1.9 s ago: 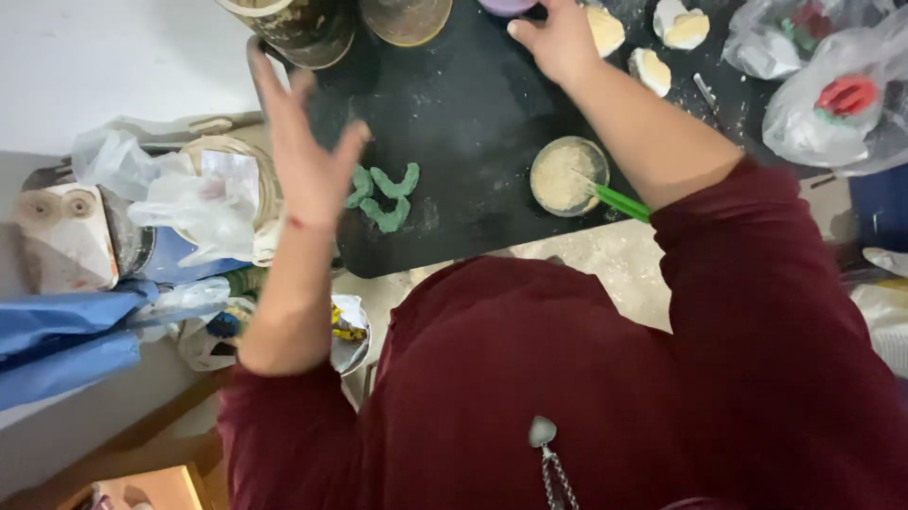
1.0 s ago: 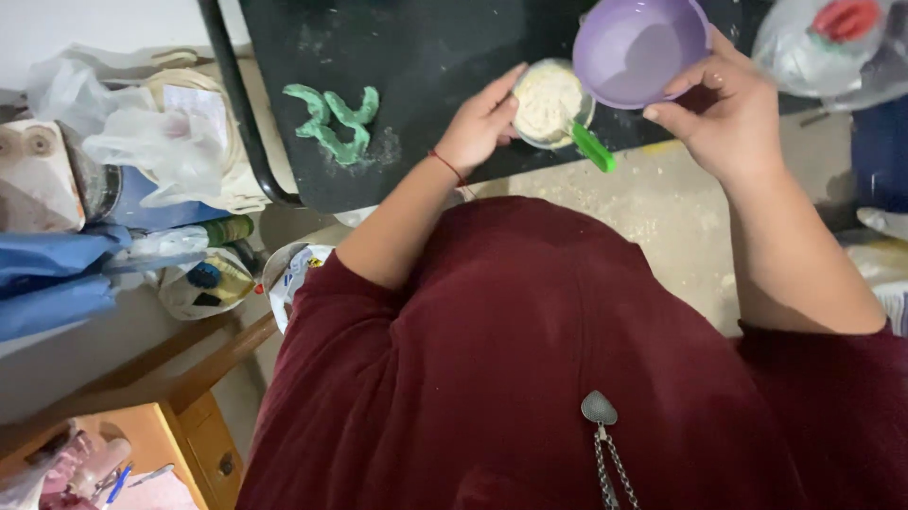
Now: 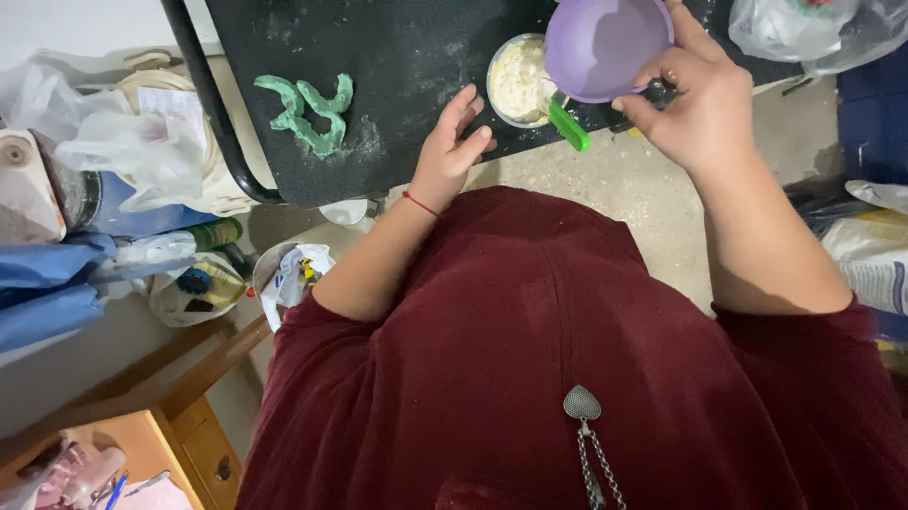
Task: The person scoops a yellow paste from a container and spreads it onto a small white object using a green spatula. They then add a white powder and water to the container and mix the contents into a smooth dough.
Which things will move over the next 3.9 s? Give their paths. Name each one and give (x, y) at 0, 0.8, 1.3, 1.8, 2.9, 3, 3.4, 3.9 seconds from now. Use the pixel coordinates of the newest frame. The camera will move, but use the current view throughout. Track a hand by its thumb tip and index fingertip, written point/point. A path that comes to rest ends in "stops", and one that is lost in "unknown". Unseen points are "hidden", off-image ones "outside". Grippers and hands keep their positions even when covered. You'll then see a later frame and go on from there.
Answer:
purple plastic bowl: (607, 44) (612, 44) outside hidden hidden hidden hidden hidden
green spatula: (562, 119) (562, 119) (562, 119) (562, 119) (570, 86) (582, 85) (561, 74) (564, 77)
left hand: (486, 130)/(472, 88) (482, 133)/(465, 90) (466, 137)/(449, 94) (407, 158)/(389, 125) (537, 130)/(516, 26) (536, 131)/(516, 27) (539, 128)/(514, 25) (536, 115)/(519, 30)
right hand: (622, 99)/(643, 85) (626, 100)/(645, 85) (580, 25)/(603, 11) unknown

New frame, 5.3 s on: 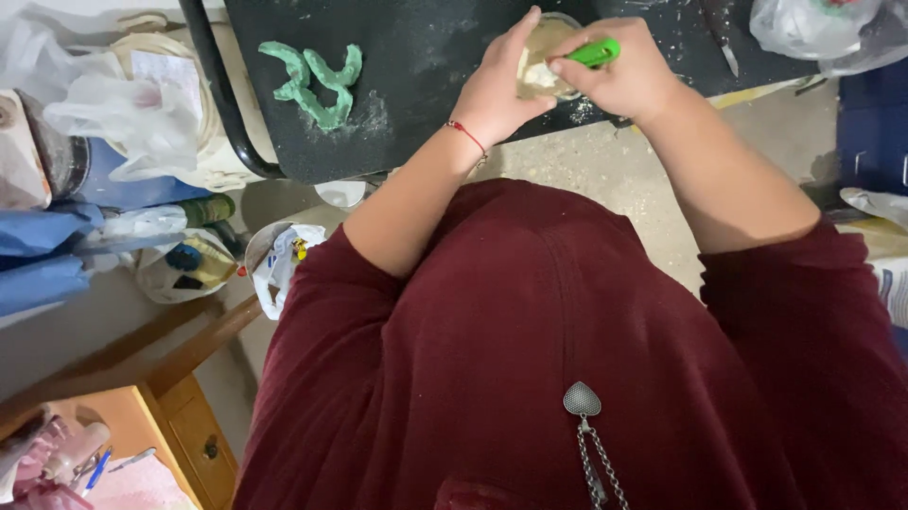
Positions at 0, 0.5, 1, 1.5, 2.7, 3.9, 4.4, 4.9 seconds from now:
clear mixing cup of yellow paste: (549, 58) (551, 58) (548, 59) (536, 55) (531, 38) (534, 48) stops
green spatula: (579, 60) (603, 64) (596, 52) (595, 49) (590, 15) hidden (552, 73) hidden
left hand: (550, 103)/(536, 10) (545, 106)/(536, 13) (544, 121)/(535, 8) (532, 111)/(516, 2) (492, 15)/outside (492, 20)/outside (485, 17)/outside (484, 17)/(523, 17)
right hand: (550, 64)/(553, 60) (575, 69)/(577, 65) (572, 54)/(578, 43) (600, 51)/(594, 36) (600, 35)/(628, 35) (572, 77)/(593, 82) (578, 81)/(594, 89) (568, 73)/(593, 80)

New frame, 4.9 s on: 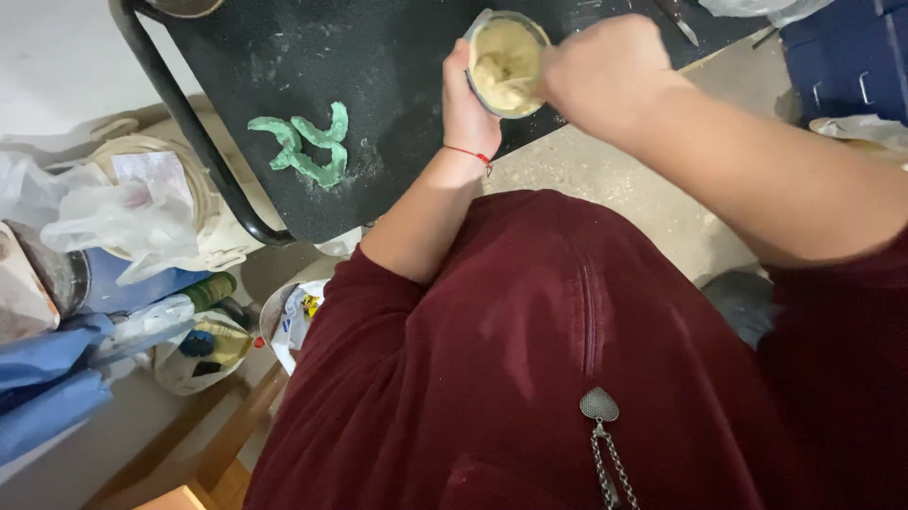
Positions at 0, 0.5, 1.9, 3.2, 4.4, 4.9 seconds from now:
clear mixing cup of yellow paste: (508, 64) (513, 66) (511, 60) (503, 48) (489, 34) (532, 67)
green spatula: hidden hidden (557, 57) (635, 30) (570, 36) (559, 44)
left hand: (460, 46)/(494, 38) (465, 44)/(504, 33) (458, 36)/(498, 20) (438, 13)/(501, 7) (424, 16)/(479, 0) (503, 50)/(515, 10)
right hand: (551, 79)/(576, 79) (551, 69)/(567, 68) (559, 57)/(604, 49) (641, 43)/(648, 60) (589, 55)/(582, 32) unknown

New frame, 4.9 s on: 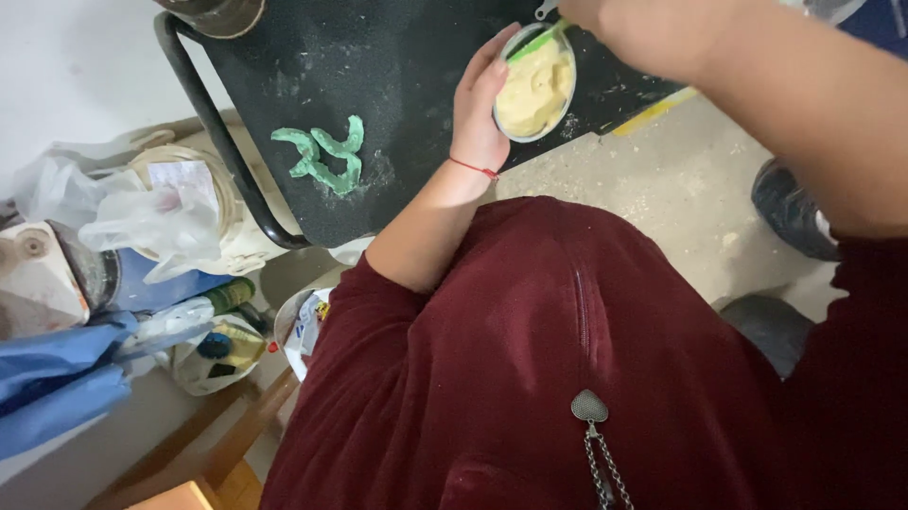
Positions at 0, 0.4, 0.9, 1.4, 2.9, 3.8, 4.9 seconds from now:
clear mixing cup of yellow paste: (533, 82) (535, 67) (526, 65) (530, 75) (533, 70) (538, 75) (520, 73)
green spatula: (559, 60) (552, 66) (544, 72) (545, 55) (550, 95) (551, 102) (552, 88)
left hand: (505, 66)/(517, 30) (495, 45)/(513, 35) (461, 55)/(499, 17) (479, 54)/(522, 36) (483, 46)/(517, 31) (490, 49)/(526, 42) (467, 47)/(505, 27)

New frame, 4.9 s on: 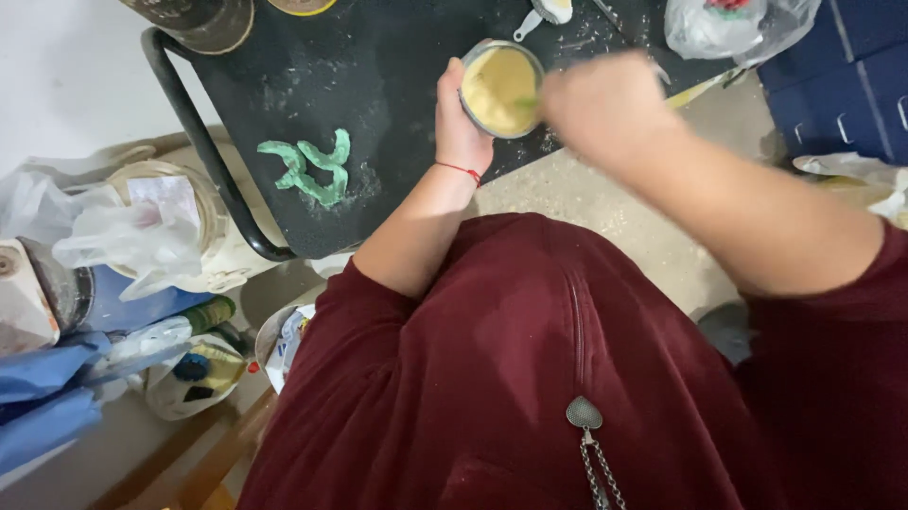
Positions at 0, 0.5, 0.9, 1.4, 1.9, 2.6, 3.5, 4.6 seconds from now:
clear mixing cup of yellow paste: (502, 88) (499, 94) (460, 94) (443, 106) (444, 126) (426, 183) (220, 211) (247, 190)
green spatula: (532, 102) (520, 68) (481, 114) (491, 100) (563, 125) (525, 142) hidden (254, 179)
left hand: (452, 64)/(487, 46) (449, 69)/(490, 62) (411, 69)/(442, 65) (380, 77)/(439, 72) (380, 113)/(437, 92) (367, 189)/(393, 150) (180, 218)/(181, 195) (196, 190)/(222, 164)
right hand: (569, 103)/(582, 108) (531, 71)/(563, 73) (520, 117)/(517, 120) (502, 106)/(497, 84) (587, 118)/(569, 115) (543, 144)/(523, 129) unknown

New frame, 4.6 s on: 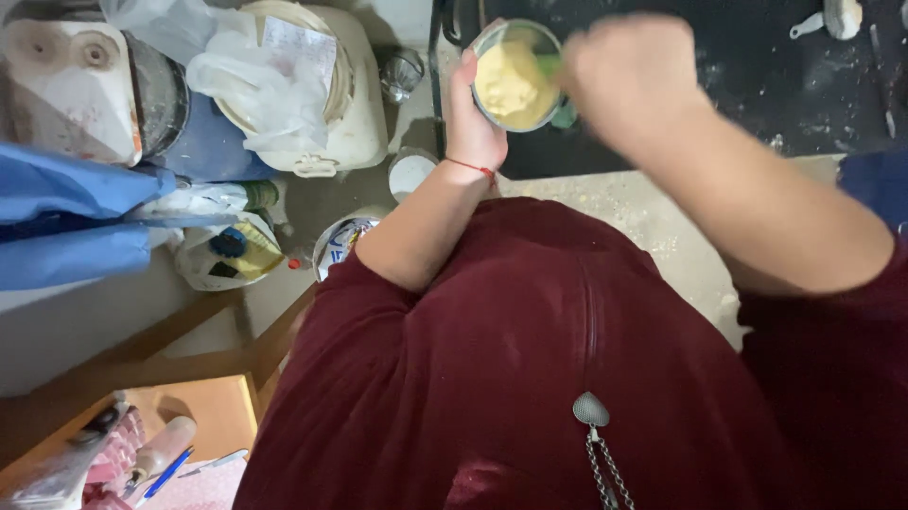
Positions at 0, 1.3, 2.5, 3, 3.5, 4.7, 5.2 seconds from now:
clear mixing cup of yellow paste: (516, 75) (564, 41) (593, 61) (603, 57) (592, 53) (499, 121) (503, 138)
green spatula: (553, 65) (639, 44) (727, 43) (670, 22) hidden hidden hidden
left hand: (468, 53)/(501, 36) (511, 32)/(547, 2) (540, 44)/(577, 12) (575, 44)/(571, 10) (556, 46)/(554, 3) (445, 129)/(475, 96) (452, 143)/(473, 115)
right hand: (576, 67)/(588, 77) (651, 51)/(674, 50) (742, 44)/(734, 43) (655, 42)/(681, 51) unknown

